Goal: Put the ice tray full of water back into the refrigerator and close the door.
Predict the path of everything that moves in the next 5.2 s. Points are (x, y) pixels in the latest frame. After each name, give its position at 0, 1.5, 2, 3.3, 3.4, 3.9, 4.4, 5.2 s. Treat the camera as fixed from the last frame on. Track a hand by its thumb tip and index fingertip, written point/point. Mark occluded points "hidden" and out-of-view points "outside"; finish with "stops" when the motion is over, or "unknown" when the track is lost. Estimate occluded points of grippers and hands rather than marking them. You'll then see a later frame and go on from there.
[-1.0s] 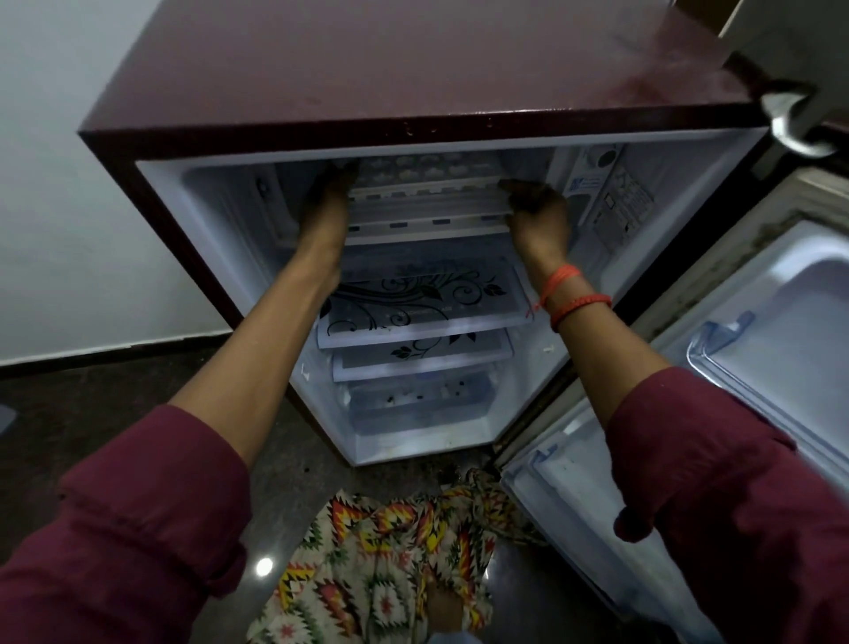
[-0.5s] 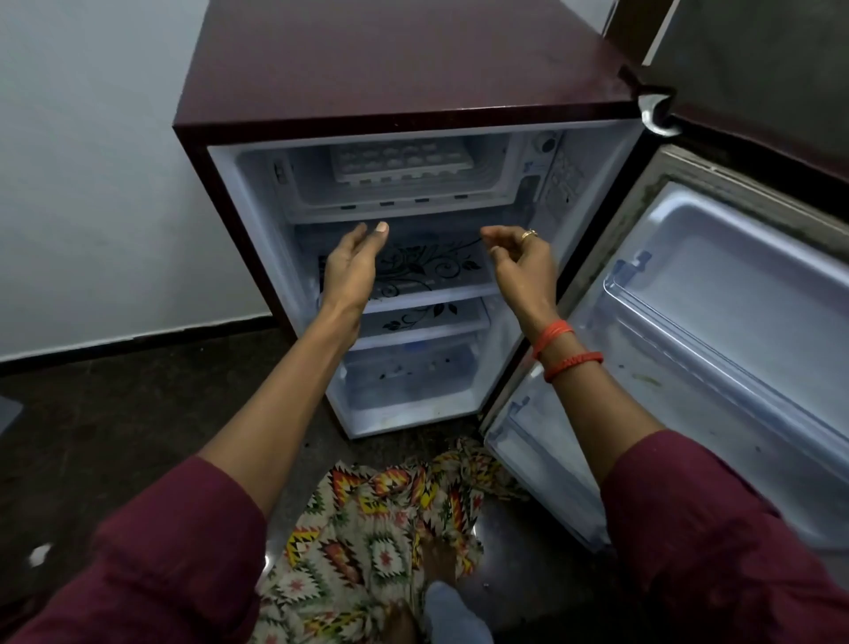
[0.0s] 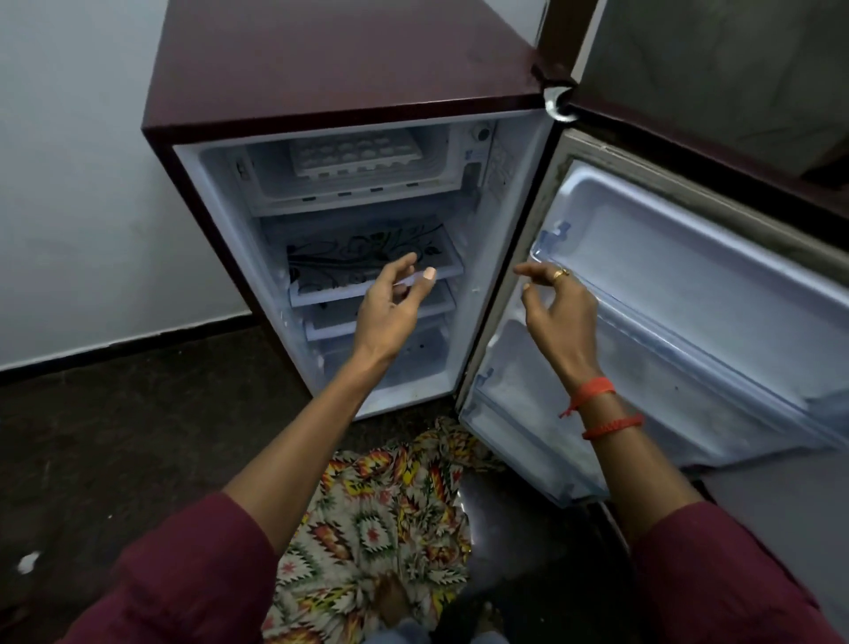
maroon refrigerator door: (650, 332) (711, 358) (737, 381) (580, 397) (560, 398) (483, 344) (416, 283) (396, 246)
left hand: (429, 270)/(417, 255) outside outside (613, 433)/(556, 328) (572, 453)/(512, 329) (347, 355)/(309, 300) (205, 199)/(163, 200) (203, 177)/(140, 138)
right hand: (529, 287)/(516, 270) outside outside (585, 467)/(559, 480) (550, 458)/(540, 497) (394, 428)/(390, 432) (278, 345)/(283, 326) (232, 268)/(252, 259)

